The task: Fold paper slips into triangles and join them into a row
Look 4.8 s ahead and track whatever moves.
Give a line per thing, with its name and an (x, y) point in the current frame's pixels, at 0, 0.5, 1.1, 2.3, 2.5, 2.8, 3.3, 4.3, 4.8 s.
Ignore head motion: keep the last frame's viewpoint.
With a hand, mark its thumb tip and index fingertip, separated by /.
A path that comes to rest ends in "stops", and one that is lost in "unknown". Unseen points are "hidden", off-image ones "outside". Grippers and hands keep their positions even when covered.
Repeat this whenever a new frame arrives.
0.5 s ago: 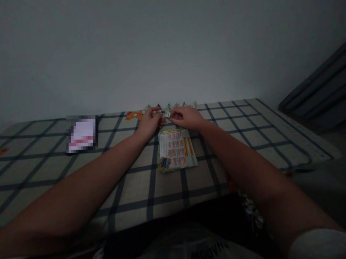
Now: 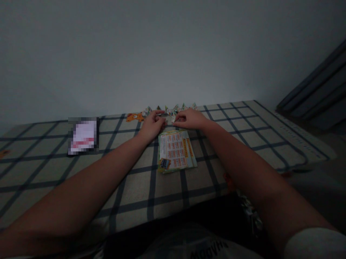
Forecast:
right hand: (174, 124)/(177, 123) (178, 116)/(177, 117) (179, 118)/(181, 121) (178, 120)/(178, 122) (176, 118)/(177, 120) (171, 121)/(172, 121) (169, 124)/(166, 121) (171, 123)/(164, 120) (172, 122)/(165, 120)

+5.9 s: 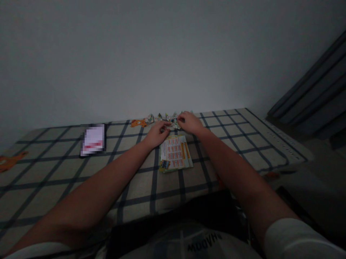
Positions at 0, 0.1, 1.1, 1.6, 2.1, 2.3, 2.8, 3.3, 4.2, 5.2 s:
small folded paper triangle: (175, 124) (175, 124) (176, 127) (176, 128) (176, 127) (177, 125) (185, 115) (199, 113) (198, 110) (198, 114)
printed paper slip: (173, 153) (173, 153) (172, 151) (171, 151) (170, 151) (171, 150) (180, 138) (191, 136) (190, 134) (171, 126)
left hand: (169, 130)/(171, 126) (169, 131)/(172, 127) (175, 138)/(174, 135) (173, 136)/(173, 136) (173, 136)/(173, 136) (174, 134)/(173, 135) (183, 123)/(183, 126) (195, 123)/(194, 125) (189, 122)/(194, 121) (167, 121)/(167, 124)
right hand: (178, 121)/(178, 122) (178, 121)/(178, 122) (173, 126)/(179, 128) (178, 131)/(179, 130) (179, 128)/(180, 127) (180, 128)/(180, 127) (185, 119)/(186, 117) (200, 113)/(199, 113) (196, 111)/(195, 112) (177, 114)/(177, 110)

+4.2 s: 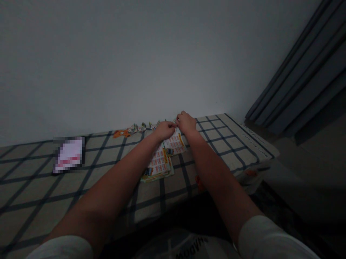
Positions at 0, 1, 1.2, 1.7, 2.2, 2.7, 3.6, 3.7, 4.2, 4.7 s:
printed paper slip: (174, 142) (154, 135) (148, 131) (150, 126) (152, 127) (152, 128) (152, 128) (152, 128) (153, 128) (149, 126)
left hand: (172, 130)/(177, 129) (150, 130)/(151, 133) (144, 127)/(147, 129) (140, 125)/(149, 128) (151, 130)/(151, 130) (151, 130)/(152, 130) (151, 131)/(153, 130) (151, 131)/(152, 130) (153, 133)/(152, 135) (150, 130)/(151, 128)
right hand: (178, 119)/(178, 120) (160, 123)/(160, 120) (160, 127)/(155, 126) (155, 129)/(160, 133) (158, 122)/(160, 120) (158, 122)/(160, 126) (158, 123)/(160, 127) (158, 123)/(160, 126) (158, 122)/(159, 125) (154, 129)/(155, 130)

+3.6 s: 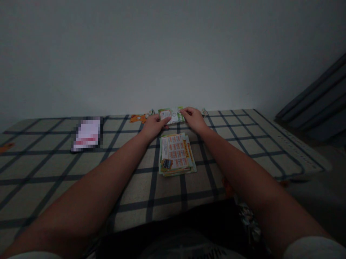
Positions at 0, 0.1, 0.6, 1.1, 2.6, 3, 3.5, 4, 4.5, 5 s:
right hand: (179, 110)/(180, 115) (179, 110)/(180, 115) (179, 110)/(180, 113) (174, 117)/(175, 118) (178, 111)/(179, 116) (178, 110)/(180, 116) (178, 109)/(179, 115) (177, 113)/(180, 117) stops

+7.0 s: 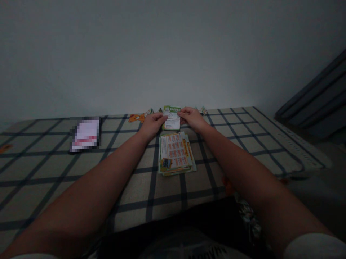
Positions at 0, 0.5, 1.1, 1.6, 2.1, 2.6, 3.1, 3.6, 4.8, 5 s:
printed paper slip: (172, 118) (172, 120) (172, 121) (171, 119) (172, 117) (171, 115) (170, 113) (168, 111) (171, 115) (171, 115)
left hand: (170, 117)/(170, 119) (169, 116)/(170, 118) (170, 118)/(170, 122) (169, 116)/(169, 119) (169, 116)/(169, 117) (169, 116)/(169, 116) (167, 115)/(166, 114) (165, 116)/(161, 110) (172, 119)/(165, 119) (172, 118)/(169, 118)

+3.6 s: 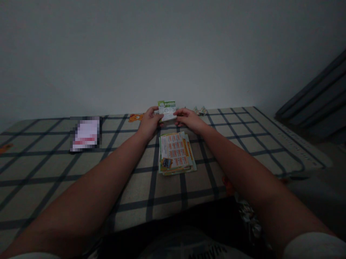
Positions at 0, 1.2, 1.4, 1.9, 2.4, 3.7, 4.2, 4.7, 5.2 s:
printed paper slip: (168, 111) (171, 115) (171, 115) (168, 112) (169, 113) (171, 119) stops
left hand: (165, 115)/(161, 109) (172, 119)/(165, 119) (172, 118)/(169, 118) (169, 114)/(168, 116) (169, 115)/(168, 116) (170, 117)/(170, 116) (170, 118)/(170, 118) (172, 119)/(172, 120) (168, 115)/(169, 117)

